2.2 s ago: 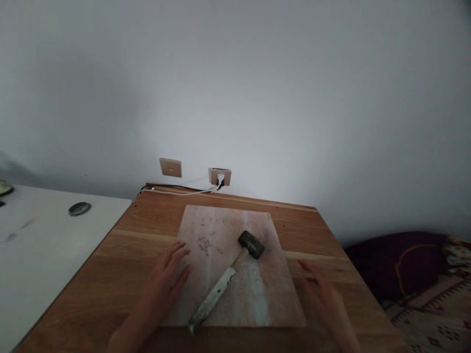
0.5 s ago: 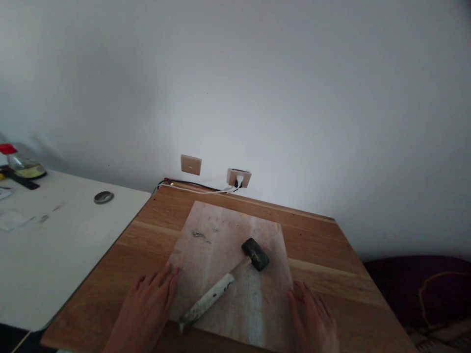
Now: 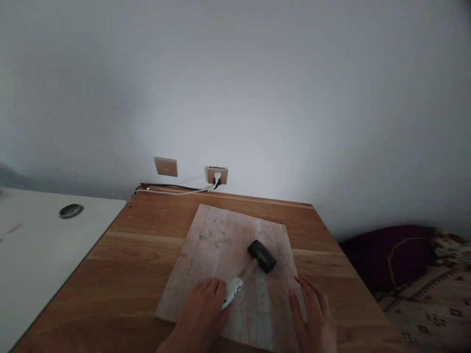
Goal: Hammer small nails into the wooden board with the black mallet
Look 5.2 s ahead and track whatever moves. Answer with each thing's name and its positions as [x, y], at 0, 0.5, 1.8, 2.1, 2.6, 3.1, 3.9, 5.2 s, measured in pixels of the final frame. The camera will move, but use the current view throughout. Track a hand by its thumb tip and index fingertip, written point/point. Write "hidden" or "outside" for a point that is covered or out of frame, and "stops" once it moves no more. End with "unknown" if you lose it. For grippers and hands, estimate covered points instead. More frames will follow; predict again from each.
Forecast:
black mallet with white-wrapped handle: [241, 278] [163, 245] [167, 251] [161, 244] [162, 239] [151, 196] [172, 216] [183, 222]
pale wooden board: [235, 270] [232, 268] [233, 265] [230, 256] stops
left hand: [221, 304]/[225, 295] [150, 265]/[160, 270] [150, 278]/[156, 284] [147, 272]/[148, 278] [143, 265]/[142, 274] [153, 213]/[165, 230] [162, 230]/[160, 238] [173, 234]/[166, 244]
right hand: [291, 293]/[293, 278] [267, 271]/[264, 258] [234, 271]/[237, 248] [231, 263]/[234, 241] [210, 236]/[207, 234] [211, 220]/[205, 218] [209, 214]/[204, 214] [222, 218]/[216, 217]

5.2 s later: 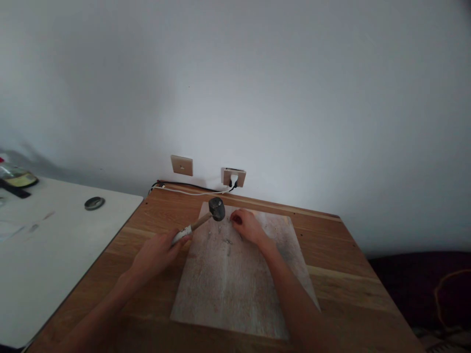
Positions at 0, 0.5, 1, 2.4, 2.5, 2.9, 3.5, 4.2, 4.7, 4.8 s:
black mallet with white-wrapped handle: [197, 225] [194, 225] [193, 223] [208, 225] [207, 224] [208, 223] [203, 222] [206, 223] [216, 223] [217, 223]
small metal nail: hidden hidden hidden hidden hidden [231, 236] [241, 219] [234, 221] hidden hidden
left hand: [186, 236]/[179, 245] [183, 237]/[177, 245] [185, 235]/[182, 242] [195, 236]/[189, 241] [195, 237]/[188, 241] [197, 235]/[190, 240] [192, 235]/[187, 239] [195, 235]/[189, 242] [205, 235]/[197, 241] [205, 235]/[198, 240]
right hand: [236, 222]/[230, 221] [228, 218]/[224, 220] [231, 220]/[226, 217] [232, 222]/[229, 221] [233, 222]/[229, 219] [235, 236]/[232, 234] [244, 221]/[238, 219] [235, 220]/[232, 212] [237, 222]/[235, 209] [237, 222]/[236, 209]

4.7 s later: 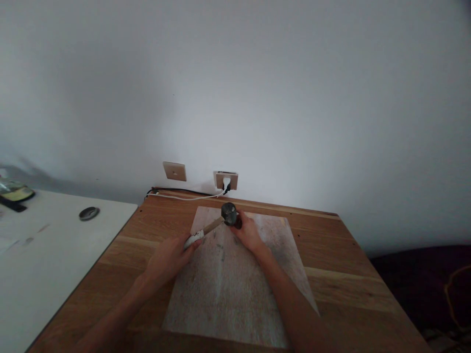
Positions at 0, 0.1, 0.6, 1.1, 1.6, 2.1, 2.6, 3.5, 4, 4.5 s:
black mallet with white-wrapped handle: [210, 227] [210, 227] [206, 227] [205, 227] [208, 226] [218, 228] [210, 222] [213, 226] [218, 225] [224, 227]
small metal nail: hidden hidden hidden [234, 236] [234, 225] hidden hidden hidden hidden hidden
small metal nail: hidden hidden hidden hidden hidden hidden [233, 235] [243, 224] [242, 224] hidden
left hand: [198, 240]/[191, 247] [198, 241]/[191, 247] [194, 239]/[189, 244] [194, 239]/[190, 247] [197, 239]/[193, 244] [206, 240]/[199, 243] [200, 234]/[197, 239] [203, 238]/[199, 244] [207, 238]/[203, 244] [213, 240]/[206, 244]
right hand: [232, 226]/[230, 212] [232, 226]/[230, 212] [241, 228]/[232, 220] [240, 238]/[233, 239] [236, 225]/[233, 221] [237, 227]/[237, 217] [233, 237]/[230, 233] [246, 226]/[243, 233] [245, 226]/[244, 213] [245, 227]/[244, 213]

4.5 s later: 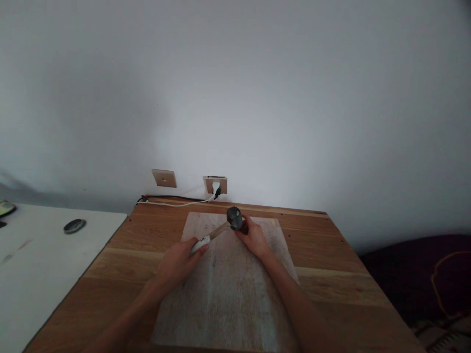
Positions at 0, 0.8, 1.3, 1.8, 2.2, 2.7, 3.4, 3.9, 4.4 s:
black mallet with white-wrapped handle: [216, 232] [214, 232] [185, 223] [203, 226] [203, 230] [225, 232] [227, 233] [227, 233] [201, 221]
small metal nail: hidden hidden [198, 245] [249, 228] [242, 224] hidden hidden hidden hidden
left hand: [204, 246]/[198, 251] [201, 246]/[197, 248] [177, 238]/[175, 244] [192, 243]/[190, 248] [192, 245]/[190, 251] [215, 244]/[209, 250] [215, 246]/[208, 249] [215, 246]/[208, 250] [190, 236]/[187, 242]
right hand: [237, 231]/[236, 217] [242, 231]/[239, 216] [200, 247]/[198, 249] [254, 231]/[244, 227] [246, 230]/[238, 224] [245, 230]/[244, 223] [245, 231]/[244, 221] [246, 232]/[244, 220] [237, 235]/[232, 230]

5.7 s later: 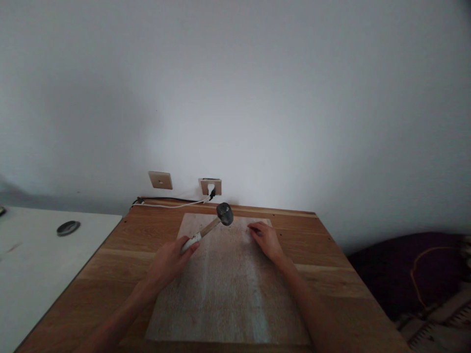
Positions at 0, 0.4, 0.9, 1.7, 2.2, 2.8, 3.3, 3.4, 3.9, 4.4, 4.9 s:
black mallet with white-wrapped handle: [207, 229] [208, 231] [227, 229] [228, 232] [198, 224] [206, 226] [205, 229] [207, 230] [215, 232] [231, 231] [240, 232]
small metal nail: hidden hidden hidden hidden [184, 253] [258, 231] [255, 227] [255, 227] [255, 229] [259, 229] hidden
left hand: [195, 242]/[192, 248] [197, 243]/[193, 248] [216, 241]/[210, 245] [215, 244]/[209, 247] [187, 237]/[183, 241] [195, 239]/[191, 245] [196, 241]/[191, 247] [196, 242]/[193, 247] [202, 244]/[198, 250] [219, 243]/[214, 249] [229, 241]/[223, 245]
right hand: [252, 229]/[245, 228] [249, 231]/[243, 230] [247, 230]/[248, 217] [250, 230]/[250, 216] [186, 258]/[183, 256] [263, 235]/[255, 230] [259, 232]/[252, 226] [258, 232]/[251, 224] [255, 231]/[252, 223] [257, 232]/[255, 221] [257, 232]/[257, 221]

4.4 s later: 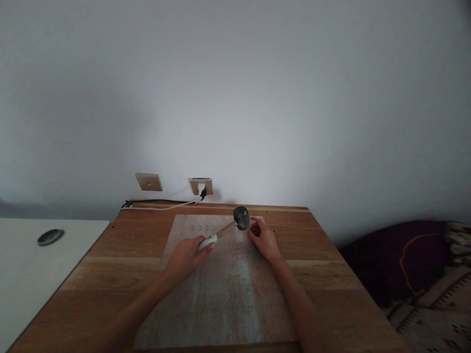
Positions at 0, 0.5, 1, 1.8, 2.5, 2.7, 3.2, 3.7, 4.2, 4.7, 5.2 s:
black mallet with white-wrapped handle: [223, 231] [232, 232] [233, 232] [241, 268] [240, 273] [249, 274] [328, 279] [328, 278] [313, 278] [253, 272] [233, 271]
pale wooden board: [219, 276] [219, 276] [219, 276] [219, 276] [215, 274] [225, 277] [292, 273] [292, 273] [278, 274] [227, 272] [213, 274]
small metal nail: [249, 228] hidden hidden [232, 233] stops
left hand: [211, 244]/[206, 250] [221, 242]/[215, 246] [221, 243]/[214, 246] [219, 287]/[223, 275] [166, 317]/[168, 290] [173, 320]/[176, 287] outside/[273, 309] outside/[278, 306] [260, 338]/[262, 297] [191, 307]/[196, 276] [184, 245]/[185, 240]
right hand: [250, 231]/[248, 219] [250, 231]/[250, 220] [250, 232]/[250, 220] [296, 257]/[293, 267] [269, 317]/[269, 295] [283, 316]/[284, 297] [362, 311]/[360, 299] [356, 309]/[361, 296] [336, 309]/[343, 293] [271, 306]/[278, 290] [269, 259]/[270, 252]

